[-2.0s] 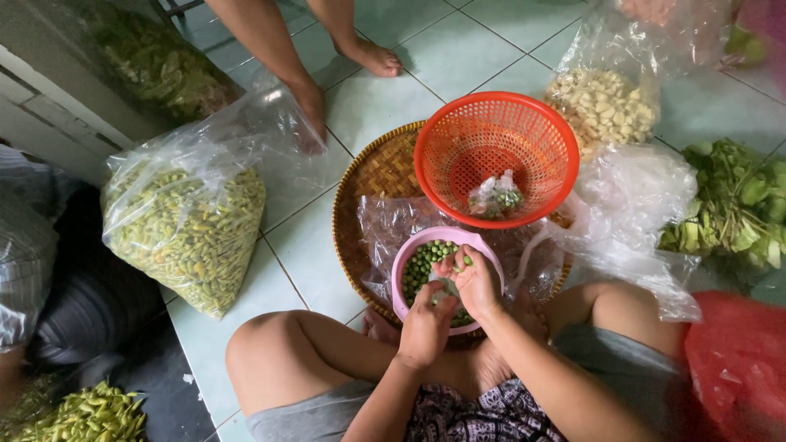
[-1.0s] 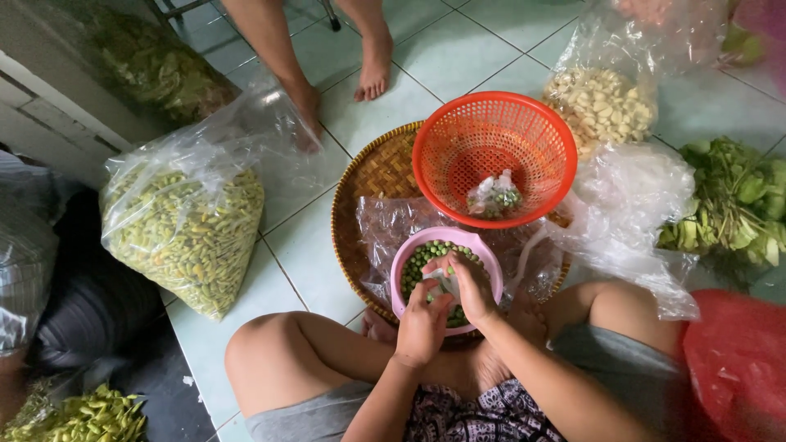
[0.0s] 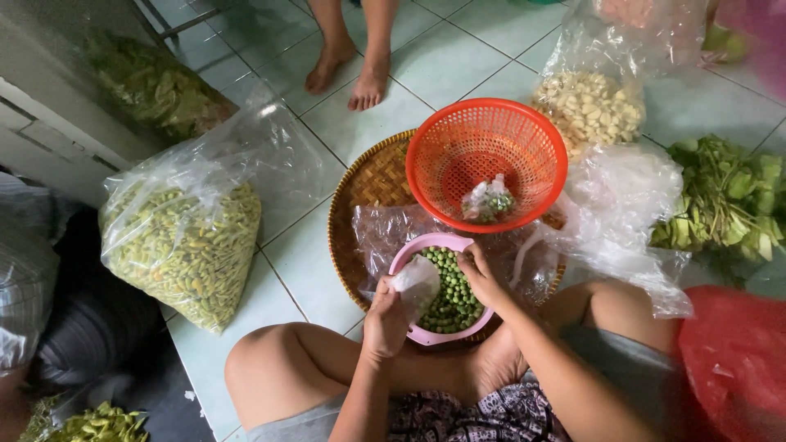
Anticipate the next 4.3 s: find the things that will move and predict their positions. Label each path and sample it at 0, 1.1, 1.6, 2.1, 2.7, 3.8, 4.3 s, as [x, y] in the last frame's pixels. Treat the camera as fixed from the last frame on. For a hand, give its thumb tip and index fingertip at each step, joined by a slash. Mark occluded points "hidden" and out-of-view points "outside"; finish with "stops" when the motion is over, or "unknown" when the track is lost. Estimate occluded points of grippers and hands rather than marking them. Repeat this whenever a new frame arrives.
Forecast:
small clear plastic bag: [416, 285] [434, 320] [469, 306] [488, 280] [439, 297] [393, 288] [417, 299]
left hand: [398, 288]/[404, 286] [422, 306]/[434, 293] [451, 345]/[455, 352] [435, 313]/[439, 330] [395, 325]/[398, 338] [402, 293]/[398, 294] [408, 318]/[413, 308]
right hand: [458, 257]/[461, 266] [427, 307]/[431, 303] [529, 231]/[526, 226] [432, 337]/[419, 301] [558, 254]/[553, 255] [441, 301]/[446, 305] [427, 297]/[430, 299]

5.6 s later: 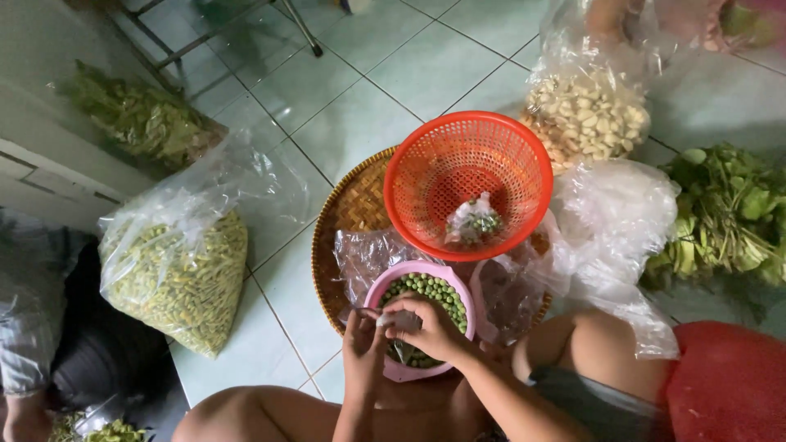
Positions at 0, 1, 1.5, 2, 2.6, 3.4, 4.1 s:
small clear plastic bag: [395, 325] [389, 333] [380, 303] [410, 233] stops
small clear plastic bag: hidden hidden hidden hidden [373, 323] [379, 307] [352, 280]
left hand: [385, 327]/[382, 317] [385, 337]/[386, 329] [367, 321]/[363, 311] [357, 319]/[359, 316] [367, 320]/[397, 317] [308, 316]/[313, 303] [381, 340]/[378, 331]
right hand: [386, 332]/[383, 315] [401, 319]/[389, 310] [399, 286]/[404, 288] [440, 236]/[443, 221] [399, 352]/[388, 346] [449, 292]/[448, 288] [373, 354]/[382, 314]

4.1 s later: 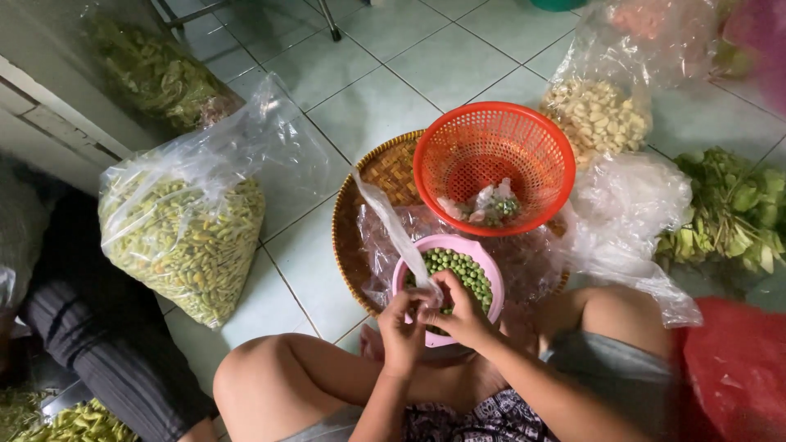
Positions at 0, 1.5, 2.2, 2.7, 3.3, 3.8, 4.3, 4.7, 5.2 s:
small clear plastic bag: [405, 249] [425, 286] [428, 291] [424, 300] [444, 297] [409, 272] [409, 285] [436, 289] [426, 299]
left hand: [425, 309]/[426, 298] [441, 318]/[443, 311] [426, 315]/[421, 300] [423, 306]/[411, 295] [439, 325]/[446, 312] [413, 295]/[411, 290] [405, 305]/[409, 283] [426, 301]/[423, 293] [415, 299]/[414, 296]
right hand: [420, 319]/[428, 285] [456, 300]/[451, 286] [439, 300]/[440, 292] [439, 303]/[429, 296] [460, 298]/[453, 295] [424, 283]/[423, 265] [435, 299]/[436, 296] [445, 287]/[440, 278] [435, 289]/[430, 277]

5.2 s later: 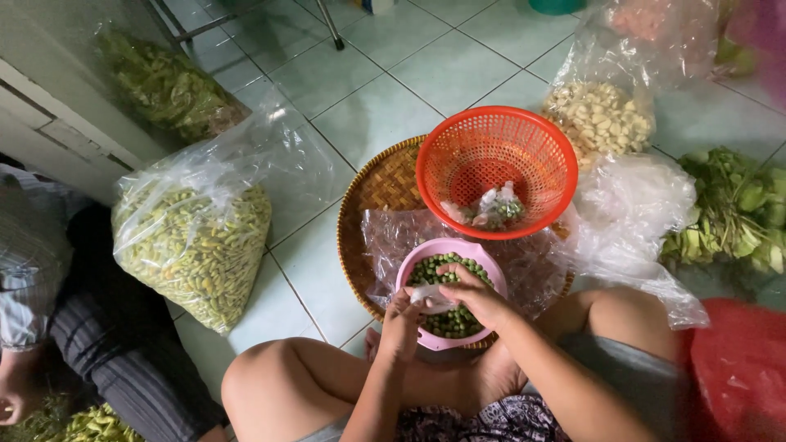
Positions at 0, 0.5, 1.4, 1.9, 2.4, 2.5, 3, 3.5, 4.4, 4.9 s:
small clear plastic bag: [431, 298] [436, 300] [445, 302] [421, 281] [425, 288] [427, 288] [445, 295] [447, 298] [443, 297] [422, 283]
left hand: [420, 298]/[419, 295] [426, 308]/[432, 293] [451, 324]/[441, 311] [420, 318]/[421, 299] [420, 314]/[426, 301] [422, 314]/[429, 301] [448, 326]/[447, 315] [456, 321]/[448, 317] [454, 321]/[445, 315] [430, 302]/[423, 301]
right hand: [439, 288]/[435, 276] [443, 302]/[450, 306] [459, 298]/[450, 294] [453, 300]/[451, 282] [449, 302]/[448, 300] [452, 288]/[451, 288] [466, 255]/[462, 263] [461, 258]/[457, 269] [465, 265]/[445, 280] [459, 290]/[455, 269]

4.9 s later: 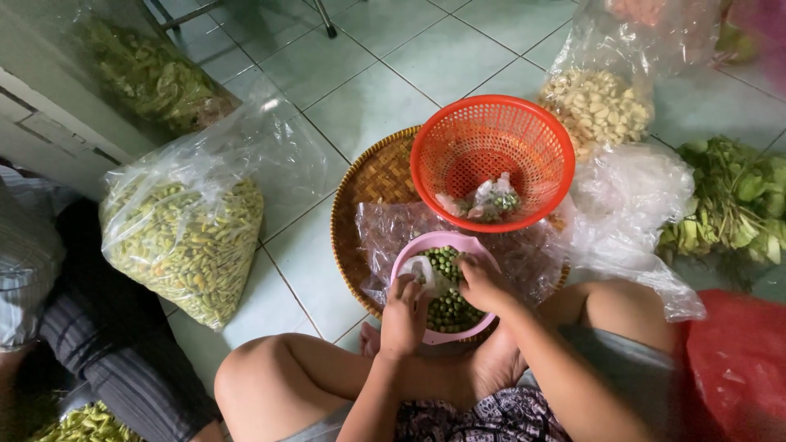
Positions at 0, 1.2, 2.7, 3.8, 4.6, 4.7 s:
small clear plastic bag: [420, 275] [435, 282] [435, 272] [457, 301] [436, 325] [437, 301]
left hand: [429, 294]/[422, 293] [448, 306]/[443, 297] [415, 284]/[409, 273] [443, 347]/[448, 346] [422, 322]/[426, 327] [419, 308]/[423, 308]
right hand: [457, 281]/[453, 261] [433, 279]/[428, 270] [453, 278]/[458, 262] [508, 248]/[493, 229] [457, 321]/[458, 319] [464, 305]/[468, 308]

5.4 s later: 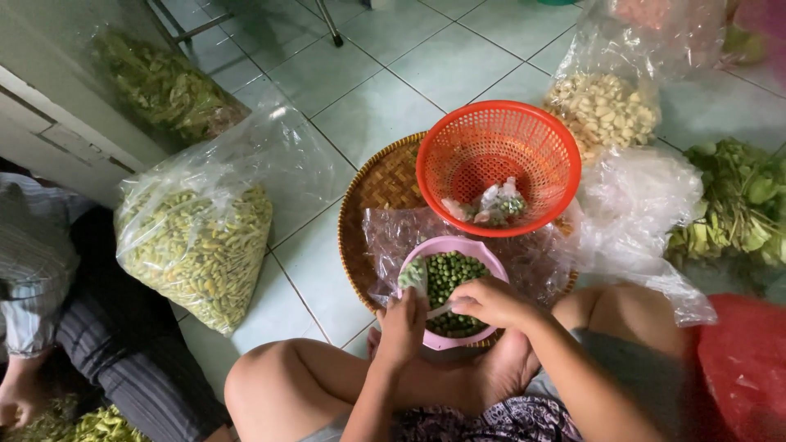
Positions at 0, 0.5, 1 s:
small clear plastic bag: [416, 282] [439, 307] [443, 296]
left hand: [425, 298]/[419, 301] [426, 310]/[428, 296] [435, 313]/[445, 303]
right hand: [455, 309]/[453, 305] [448, 292]/[442, 285] [445, 287]/[441, 282]

